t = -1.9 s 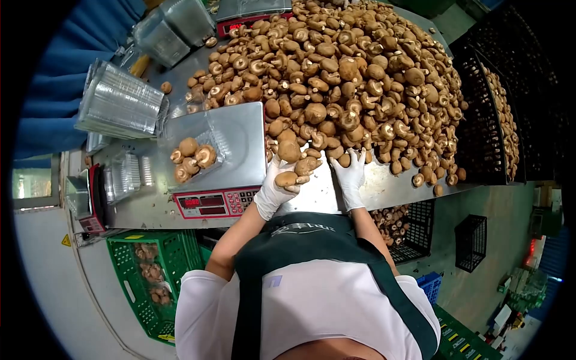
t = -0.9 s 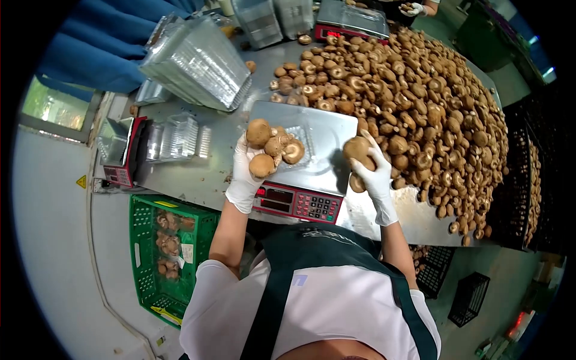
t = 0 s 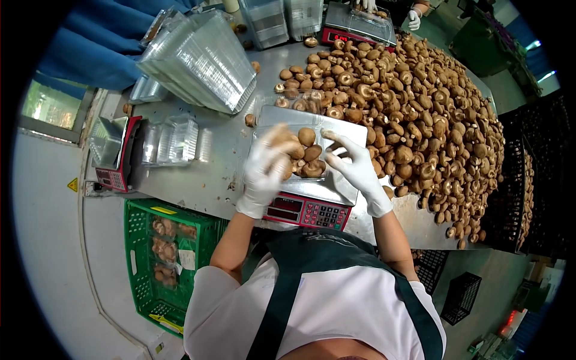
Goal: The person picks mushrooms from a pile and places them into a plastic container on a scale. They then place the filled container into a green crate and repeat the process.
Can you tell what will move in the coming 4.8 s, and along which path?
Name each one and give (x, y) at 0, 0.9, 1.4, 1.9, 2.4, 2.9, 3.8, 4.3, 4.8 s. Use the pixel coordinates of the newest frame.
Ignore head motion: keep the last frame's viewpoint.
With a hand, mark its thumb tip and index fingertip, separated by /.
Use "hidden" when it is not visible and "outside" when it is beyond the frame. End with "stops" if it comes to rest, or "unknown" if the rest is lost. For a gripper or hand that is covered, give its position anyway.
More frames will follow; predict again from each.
handful of brown mushrooms: (283, 149) (296, 165) (296, 165) (296, 165) (296, 165) (296, 165) hidden hidden hidden
brown mushroom: hidden hidden hidden (404, 192) (404, 192) (336, 175) (318, 162) (313, 165) hidden
brown mushroom: hidden hidden hidden hidden hidden hidden (271, 144) (278, 144) (300, 151)
left hand: (285, 156)/(293, 145) (283, 153)/(274, 126) (287, 159)/(280, 135) (302, 161)/(293, 142) (291, 158)/(290, 145) (287, 166)/(284, 145) (291, 160)/(290, 143) (292, 162)/(291, 144) (309, 172)/(314, 156)
right hand: (326, 158)/(325, 135) (430, 232)/(435, 229) (379, 197)/(390, 187) (398, 193)/(407, 193) (410, 193)/(399, 187) (337, 189)/(340, 166) (320, 171)/(321, 153) (433, 244)/(441, 238) (376, 206)/(396, 190)

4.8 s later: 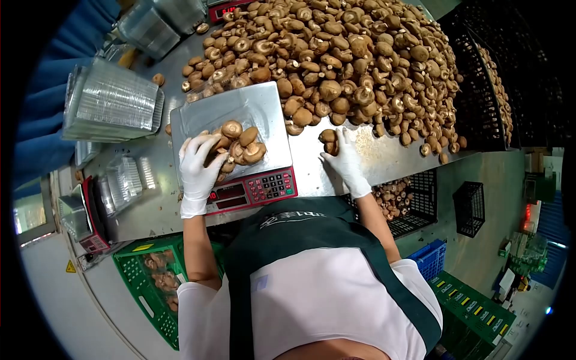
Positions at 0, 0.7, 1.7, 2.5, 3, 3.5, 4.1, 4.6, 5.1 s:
brown mushroom: (328, 136) (288, 118) (235, 140) stops
brown mushroom: (203, 139) (171, 152) (165, 160) (205, 143) (215, 136) stops
brown mushroom: hidden hidden hidden (323, 111) (312, 121) (389, 176) hidden hidden hidden
round brown mushroom: hidden hidden hidden hidden hidden hidden (369, 83) (361, 110) (333, 122)
left hand: (223, 154)/(217, 137) (176, 159)/(161, 147) (171, 154)/(167, 147) (233, 157)/(216, 134) (243, 149)/(225, 127) (237, 153)/(225, 129) (230, 157)/(215, 134) (222, 151)/(211, 133) (216, 153)/(206, 137)
right hand: (324, 154)/(338, 129) (291, 125)/(290, 112) (408, 184)/(414, 178) (315, 119)/(323, 103) (323, 123)/(310, 107) (389, 179)/(383, 169) (359, 107)/(364, 86) (376, 107)/(352, 101) (332, 121)/(333, 113)

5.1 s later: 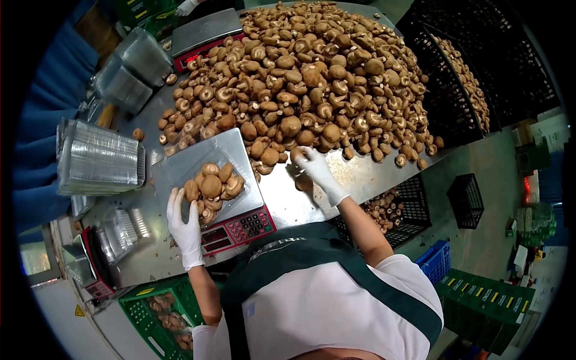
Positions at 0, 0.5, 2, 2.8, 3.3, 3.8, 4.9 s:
round brown mushroom: (298, 156) (303, 166) hidden hidden hidden hidden hidden
large brown mushrooms: hidden (337, 73) (206, 187) (210, 199) (210, 194) (210, 194) hidden
left hand: (192, 204)/(182, 191) (188, 201)/(177, 189) (169, 212)/(158, 204) (179, 209)/(168, 199) (167, 201)/(154, 191) (161, 164)/(157, 162) (205, 227)/(198, 223)
right hand: (296, 155)/(298, 147) (331, 83)/(336, 68) (209, 194)/(200, 177) (223, 203)/(208, 203) (242, 177)/(233, 166) (241, 185)/(235, 170) (255, 188)/(253, 183)

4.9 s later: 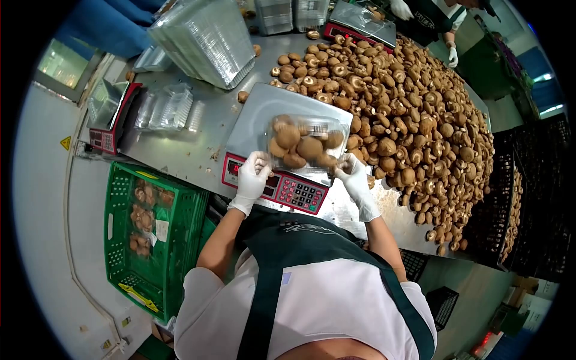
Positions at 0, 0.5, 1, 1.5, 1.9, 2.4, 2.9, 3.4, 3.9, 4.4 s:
clear plastic clamshell container: (304, 144) (275, 202) (183, 213) (159, 231) (156, 227) (156, 227) hidden hidden hidden hidden
left hand: (270, 166)/(267, 158) (249, 189)/(238, 179) (190, 226)/(189, 201) (160, 233)/(160, 238) (177, 192)/(160, 185) (152, 182)/(149, 180) (189, 17)/(179, 4) (189, 11)/(187, 12) (185, 0)/(180, 0) (260, 136)/(276, 130)
right hand: (335, 169)/(337, 164) (321, 174)/(318, 174) (236, 226)/(230, 216) (243, 218)/(239, 213) (266, 212)/(264, 208) (277, 220)/(277, 216) (300, 221)/(300, 218) (339, 231)/(338, 227) (375, 208)/(373, 205) (395, 195)/(394, 192)

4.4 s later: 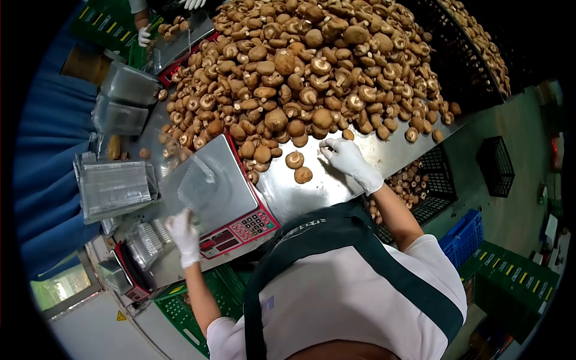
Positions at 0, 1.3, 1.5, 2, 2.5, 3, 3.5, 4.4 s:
clear plastic clamshell container: (198, 184) (201, 200) stops
left hand: (186, 221)/(187, 210) (316, 192)/(309, 174) (311, 196)/(301, 179) (307, 167)/(288, 146) (301, 194)/(292, 183) (290, 178)/(287, 174) (297, 159)/(286, 148) (308, 204)/(289, 171)
right hand: (322, 151)/(322, 147) (327, 183)/(317, 173) (329, 189)/(314, 177) (317, 148)/(311, 133) (334, 162)/(332, 156) (315, 158)/(316, 149) (334, 136)/(335, 128) (373, 183)/(376, 151)

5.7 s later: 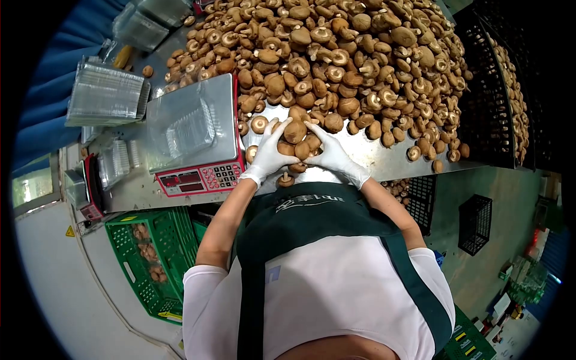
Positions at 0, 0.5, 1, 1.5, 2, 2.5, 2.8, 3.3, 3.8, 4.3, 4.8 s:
double handful of brown mushrooms: (298, 140) (266, 117) (171, 130) (175, 136) stops
small handful of brown mushrooms: hidden hidden hidden (242, 153) (256, 156) (255, 127) (258, 127) (151, 140) (158, 149) (158, 149) hidden
small handful of brown mushrooms: hidden hidden hidden (286, 130) (286, 130) (290, 132) (281, 127) (195, 110) (180, 124) stops
left hand: (296, 161)/(290, 120) (267, 144)/(255, 92) (171, 153)/(152, 113) (242, 176)/(243, 151) (275, 182)/(271, 174) (268, 135)/(262, 120) (269, 131)/(272, 121) (150, 136)/(139, 124) (143, 148)/(139, 136) (125, 143)/(127, 137) (155, 133)/(148, 120)
right hand: (305, 160)/(306, 123) (276, 139)/(275, 94) (176, 140)/(164, 108) (305, 163)/(309, 131) (296, 162)/(290, 139) (292, 149)/(291, 121) (280, 138)/(274, 118) (192, 130)/(177, 104) (242, 126)/(243, 113) (300, 147)/(302, 134) (322, 172)/(331, 163)

